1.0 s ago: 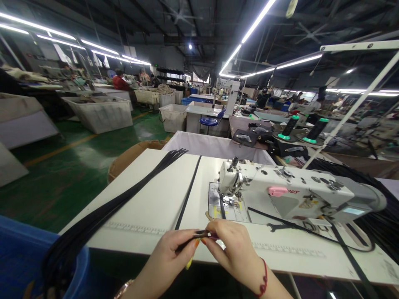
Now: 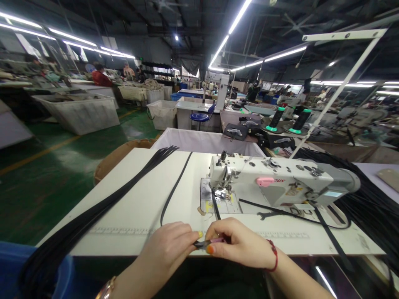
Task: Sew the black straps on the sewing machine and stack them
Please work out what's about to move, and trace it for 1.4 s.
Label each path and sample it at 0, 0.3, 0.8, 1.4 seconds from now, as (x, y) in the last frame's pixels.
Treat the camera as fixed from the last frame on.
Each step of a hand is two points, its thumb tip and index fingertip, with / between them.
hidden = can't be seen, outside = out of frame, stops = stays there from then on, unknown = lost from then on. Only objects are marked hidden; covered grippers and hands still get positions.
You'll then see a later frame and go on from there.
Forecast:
black strap: (164, 211) (164, 211) (170, 213) (175, 215)
pink thread snips: (211, 243) (211, 243) (217, 240) (208, 235)
left hand: (194, 242)/(202, 240) (194, 242)/(201, 241) (190, 238)/(201, 228) (195, 241)/(208, 237)
right hand: (209, 249)/(207, 249) (209, 251)/(211, 250) (211, 246)/(213, 240) (206, 241)/(207, 237)

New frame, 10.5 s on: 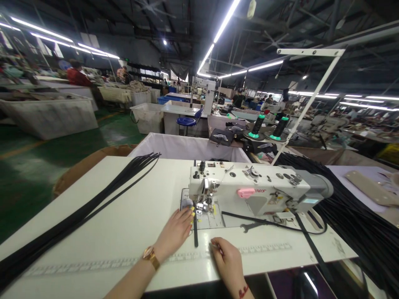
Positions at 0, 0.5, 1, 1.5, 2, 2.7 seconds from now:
black strap: (195, 221) (194, 210) (194, 206) (188, 190) (181, 175) (167, 184)
left hand: (191, 224)/(196, 215) (191, 224)/(196, 214) (191, 223)/(196, 214) (195, 199)/(197, 197) (193, 202)/(193, 198) (185, 211)/(189, 210)

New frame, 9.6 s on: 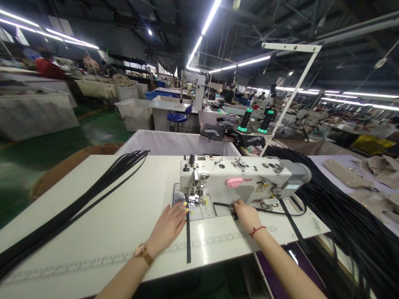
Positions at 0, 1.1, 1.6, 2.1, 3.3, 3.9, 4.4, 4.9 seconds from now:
black strap: (188, 226) (186, 199) (185, 198) (185, 198) (185, 197) (177, 188) (169, 179) (162, 171)
black strap: (277, 213) hidden hidden hidden (187, 247) (189, 245) (193, 241) (187, 231)
pink thread snips: (236, 204) hidden hidden hidden (193, 214) (194, 213) (195, 223) (186, 230)

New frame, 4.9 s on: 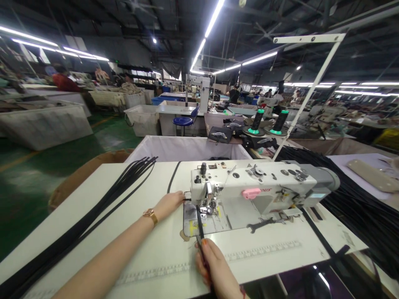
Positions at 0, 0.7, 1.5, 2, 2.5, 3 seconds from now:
black strap: (171, 180) (168, 188) (116, 276) outside outside outside
black strap: (206, 264) (193, 262) stops
pink thread snips: (201, 249) (191, 218) (153, 259) (150, 279) (148, 283) outside
left hand: (185, 203)/(185, 204) (183, 209)/(183, 211) (66, 266)/(81, 243) outside/(35, 273) outside/(50, 280) outside
right hand: (203, 239)/(197, 248) (189, 207)/(187, 213) (127, 266)/(133, 272) (119, 293)/outside outside (101, 291)/outside

